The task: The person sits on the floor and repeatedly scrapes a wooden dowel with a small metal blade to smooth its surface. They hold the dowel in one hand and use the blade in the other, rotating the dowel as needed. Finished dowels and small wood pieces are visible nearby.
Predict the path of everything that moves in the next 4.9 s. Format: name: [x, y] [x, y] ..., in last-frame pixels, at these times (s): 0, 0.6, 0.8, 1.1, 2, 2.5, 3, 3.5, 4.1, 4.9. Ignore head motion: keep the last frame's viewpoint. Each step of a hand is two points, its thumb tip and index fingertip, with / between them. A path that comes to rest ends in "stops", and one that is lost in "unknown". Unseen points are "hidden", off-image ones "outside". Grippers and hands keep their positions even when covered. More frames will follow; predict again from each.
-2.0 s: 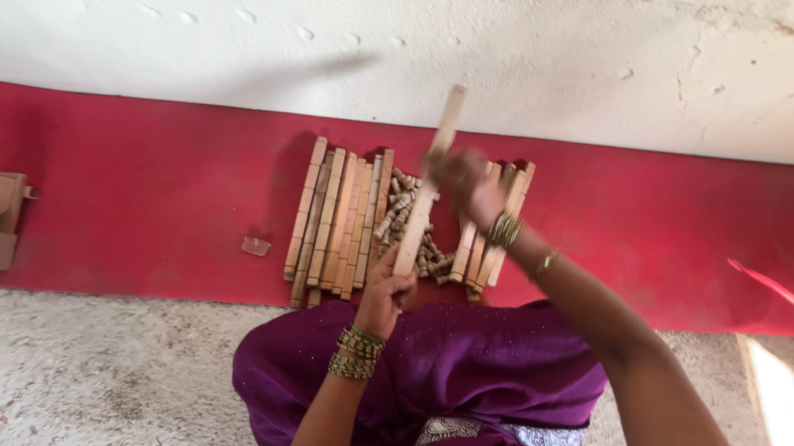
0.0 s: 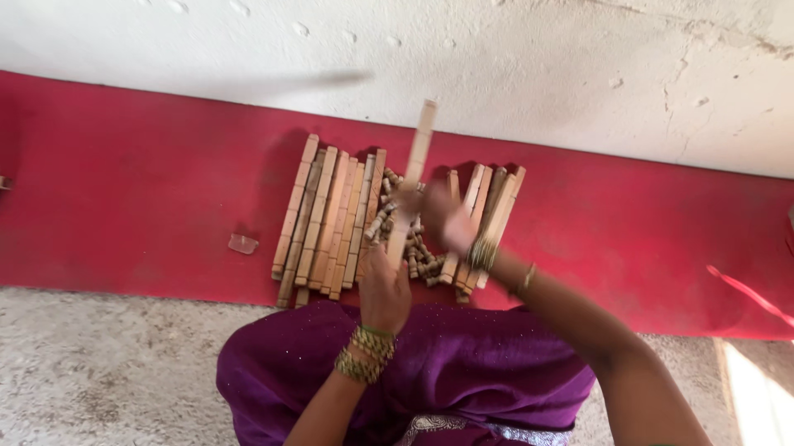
long notched wooden stick: [411, 188] [414, 160] [422, 148] [420, 161] [425, 187] [414, 195] [427, 202] stops
small brown scraping piece: [407, 198] [405, 185] [403, 190] [427, 142] [419, 217] [411, 193] [449, 122] [444, 139] [438, 159] [446, 132]
left hand: [404, 258]/[386, 242] [400, 224]/[391, 213] [406, 214]/[395, 185] [395, 221]/[397, 211] [387, 249]/[409, 235] [379, 258]/[399, 255] [387, 262]/[412, 243] stops
right hand: [418, 195]/[412, 191] [425, 177]/[408, 179] [410, 187]/[400, 186] [427, 140]/[418, 144] [442, 223]/[431, 220] [420, 192]/[404, 189] [453, 119]/[447, 125] [446, 137]/[440, 140] [454, 154]/[437, 154] [451, 130]/[436, 132]

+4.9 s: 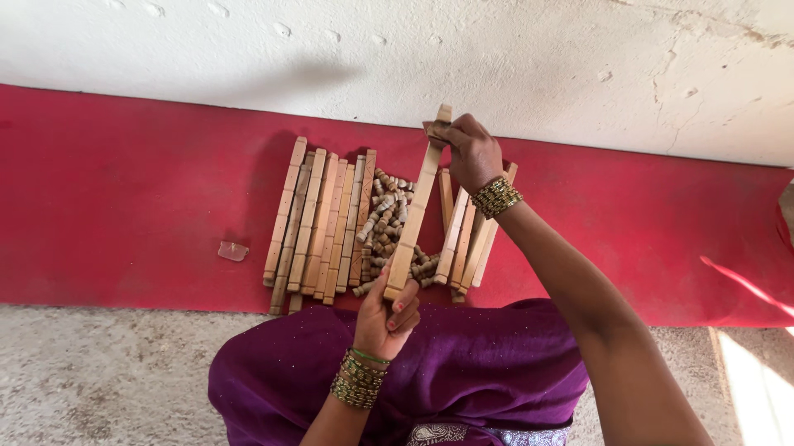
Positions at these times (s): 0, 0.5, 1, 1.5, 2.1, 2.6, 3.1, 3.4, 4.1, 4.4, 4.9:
long notched wooden stick: [421, 201] [408, 194] [401, 194] [398, 193] [413, 208] [419, 200] [411, 208] [406, 206] [401, 197] [413, 200] [410, 206]
small brown scraping piece: [435, 130] [418, 166] [388, 250] [396, 228] [422, 152] [437, 118] [426, 164] [414, 180] [396, 238] [431, 159] [399, 248]
left hand: [382, 269]/[406, 250] [375, 262]/[396, 252] [367, 257]/[391, 251] [375, 260]/[399, 256] [387, 275]/[408, 263] [379, 272]/[401, 256] [375, 278]/[398, 259] [376, 271]/[398, 260] [368, 261]/[394, 251] [383, 269]/[402, 254] [406, 283]/[408, 284]
right hand: [441, 128]/[425, 131] [434, 161]/[423, 166] [401, 251]/[386, 241] [419, 231]/[399, 219] [434, 158]/[422, 151] [445, 116]/[442, 125] [430, 163]/[423, 167] [417, 187]/[410, 183] [400, 240]/[394, 229] [446, 156]/[428, 154] [409, 265]/[406, 253]

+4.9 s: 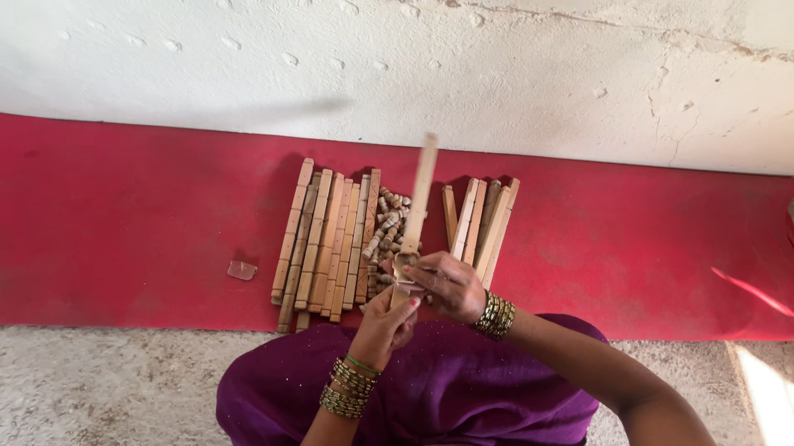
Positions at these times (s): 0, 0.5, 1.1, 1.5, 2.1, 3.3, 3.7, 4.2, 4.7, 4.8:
long notched wooden stick: [414, 223] [412, 225] [417, 227] [407, 225] [394, 211] [409, 220] [421, 228] [419, 224] [415, 210] [422, 217]
small brown scraping piece: [404, 264] [417, 168] [434, 160] [392, 288] [382, 271] [396, 270] [433, 168] [431, 183] [401, 264] [423, 213]
left hand: [412, 299]/[414, 300] [415, 307]/[415, 297] [413, 309]/[420, 293] [404, 298]/[407, 284] [401, 273]/[384, 260] [412, 277]/[397, 267] [420, 292]/[405, 280] [417, 288]/[404, 277] [413, 274]/[398, 260] [415, 279]/[401, 262]
right hand: [415, 281]/[412, 269] [421, 171]/[413, 168] [436, 159]/[430, 162] [396, 285]/[392, 280] [394, 256]/[382, 254] [409, 255]/[398, 257] [438, 168]/[431, 166] [440, 180]/[424, 181] [409, 260]/[398, 265] [431, 215]/[421, 218]

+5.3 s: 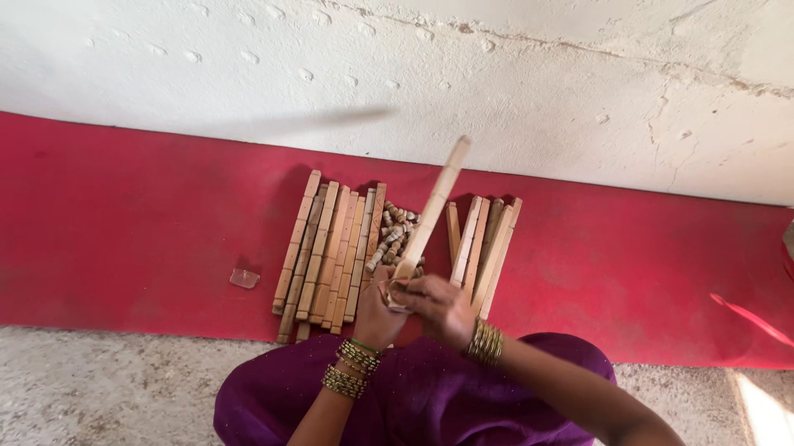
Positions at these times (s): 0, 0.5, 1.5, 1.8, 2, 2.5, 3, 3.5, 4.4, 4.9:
long notched wooden stick: [429, 219] [418, 229] [416, 239] [415, 244] [432, 247] [420, 248] [404, 241] [409, 238] [420, 235] [408, 237]
small brown scraping piece: [396, 292] [399, 254] [415, 237] [413, 236] [449, 172] [425, 216] [394, 291] [410, 227] [419, 244] [398, 283]
left hand: [416, 290]/[402, 275] [405, 286]/[399, 278] [408, 308]/[392, 278] [408, 312]/[389, 284] [416, 323]/[401, 291] [410, 321]/[392, 293] [404, 309]/[384, 286] [411, 308]/[392, 285] [410, 309]/[391, 280] [406, 302]/[389, 281]
right hand: [415, 287]/[404, 280] [408, 253]/[396, 255] [430, 239]/[406, 232] [435, 240]/[430, 238] [454, 174]/[442, 168] [435, 218]/[434, 228] [410, 283]/[398, 284] [428, 236]/[411, 228] [432, 242]/[415, 237] [422, 274]/[407, 276]

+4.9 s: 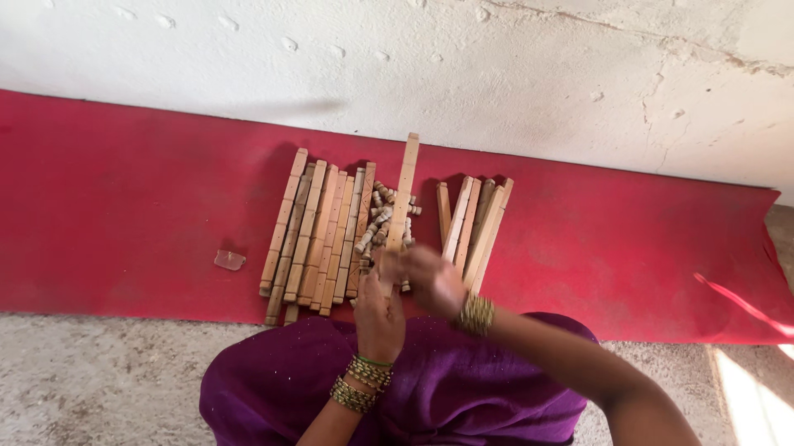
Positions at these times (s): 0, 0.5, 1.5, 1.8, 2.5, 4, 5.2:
long notched wooden stick: [398, 217] [407, 216] [414, 214] [403, 216] [415, 221] [406, 223] [422, 239]
small brown scraping piece: [388, 264] [414, 194] [416, 203] [403, 218] [421, 185] [407, 238] [442, 144]
left hand: [396, 283]/[379, 262] [396, 291]/[380, 265] [406, 289]/[387, 260] [403, 281]/[381, 255] [412, 293]/[393, 264] [404, 291]/[387, 264] [409, 313]/[393, 281]
right hand: [412, 255]/[397, 257] [421, 193]/[411, 193] [435, 202]/[419, 197] [415, 222]/[402, 215] [425, 175]/[415, 179] [435, 259]/[429, 252] [447, 145]/[438, 144]

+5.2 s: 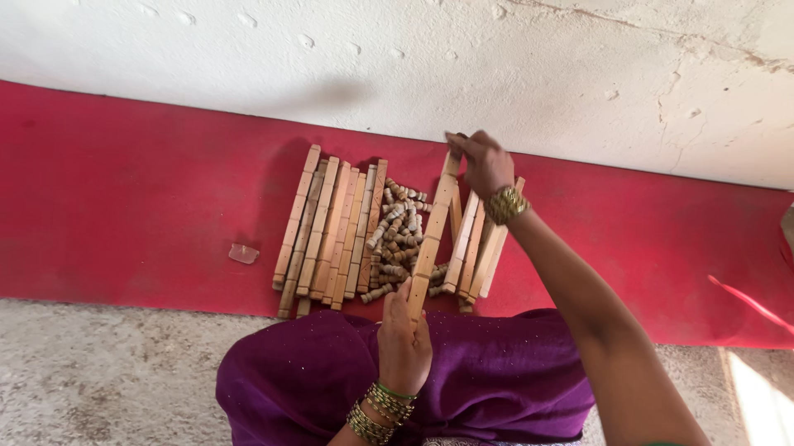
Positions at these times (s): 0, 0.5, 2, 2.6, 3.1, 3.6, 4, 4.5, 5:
long notched wooden stick: [433, 235] [422, 221] [426, 231] [418, 224] [400, 215] [410, 221] [432, 232] [425, 228] [415, 229]
small brown scraping piece: [454, 141] [431, 183] [444, 146] [428, 180] [402, 252] [405, 263] [455, 143] [429, 214] [410, 270]
left hand: [419, 309]/[404, 277] [412, 296]/[396, 266] [415, 304]/[399, 278] [409, 288]/[393, 263] [397, 276]/[397, 256] [401, 279]/[404, 260] [418, 307]/[415, 277] [414, 296]/[411, 269] [407, 290]/[409, 266]
right hand: [459, 143]/[449, 142] [438, 182]/[436, 184] [447, 149]/[437, 142] [434, 182]/[423, 177] [418, 243]/[407, 236] [425, 280]/[421, 277] [463, 142]/[446, 139] [446, 214]/[435, 210] [430, 266]/[414, 258]

